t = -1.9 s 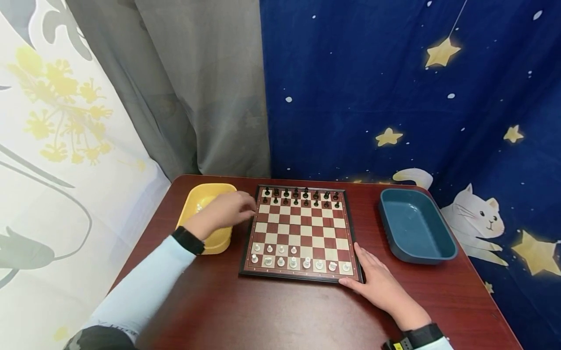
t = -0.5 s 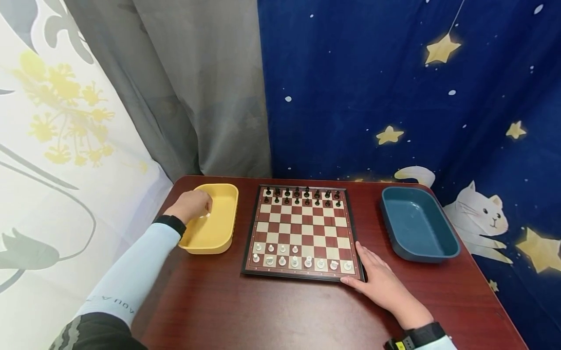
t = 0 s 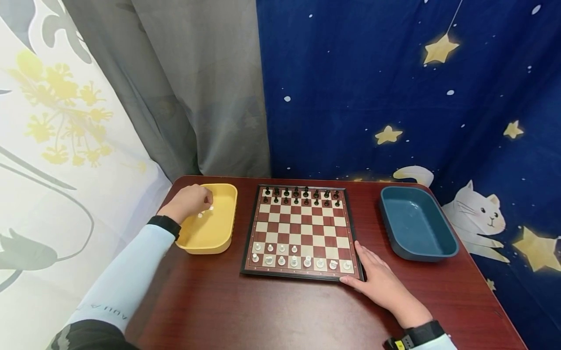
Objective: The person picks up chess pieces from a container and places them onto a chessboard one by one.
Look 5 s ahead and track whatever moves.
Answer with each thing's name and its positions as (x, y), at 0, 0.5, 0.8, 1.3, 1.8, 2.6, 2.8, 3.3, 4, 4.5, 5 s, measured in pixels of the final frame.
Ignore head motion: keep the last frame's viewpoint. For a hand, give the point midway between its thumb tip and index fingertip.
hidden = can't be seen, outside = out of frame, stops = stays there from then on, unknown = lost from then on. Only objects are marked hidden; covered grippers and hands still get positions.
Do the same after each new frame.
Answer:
white chess pawn: (211, 208) (243, 206) (269, 219) (305, 244) (308, 251) stops
white chess pawn: hidden hidden hidden hidden hidden hidden hidden hidden hidden (207, 205) (248, 201)
left hand: (213, 207) (248, 206) (274, 219) (310, 242) (314, 250) (301, 232) (268, 207) (204, 206) (204, 210) (212, 203) (253, 199)

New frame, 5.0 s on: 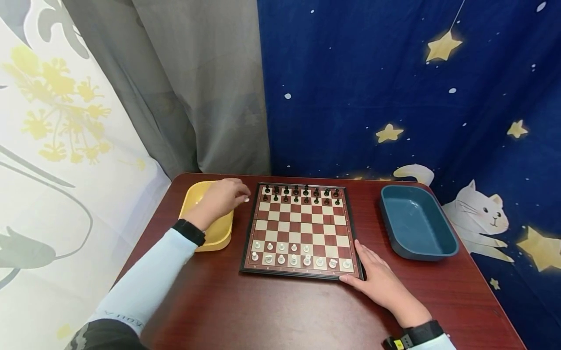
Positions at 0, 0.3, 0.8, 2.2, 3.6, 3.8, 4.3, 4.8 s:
white chess pawn: (247, 199) (279, 208) (315, 235) (319, 250) stops
left hand: (253, 197) (285, 209) (322, 236) (323, 246) (198, 208) (199, 208) (200, 208) (222, 201)

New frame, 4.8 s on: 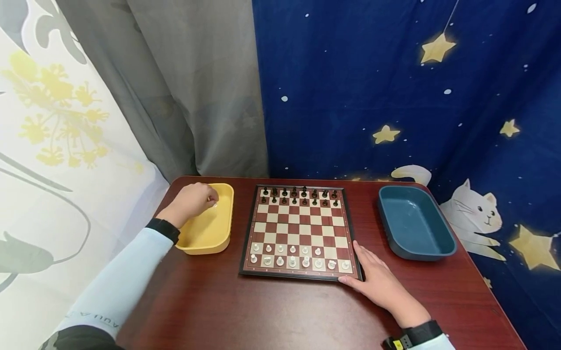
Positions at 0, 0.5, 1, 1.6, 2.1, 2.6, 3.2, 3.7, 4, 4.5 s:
white chess pawn: (215, 205) (262, 206) (313, 226) (329, 250) stops
left hand: (220, 204) (267, 206) (318, 225) (335, 248) (339, 252) (339, 251) (281, 207) (209, 193) (201, 201) (198, 204)

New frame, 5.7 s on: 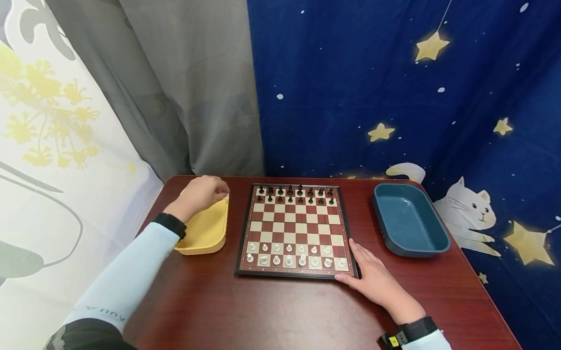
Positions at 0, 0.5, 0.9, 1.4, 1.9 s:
white chess pawn: (226, 197) (285, 210) (327, 235) (341, 248) hidden
left hand: (232, 195) (292, 211) (334, 234) (348, 246) unknown

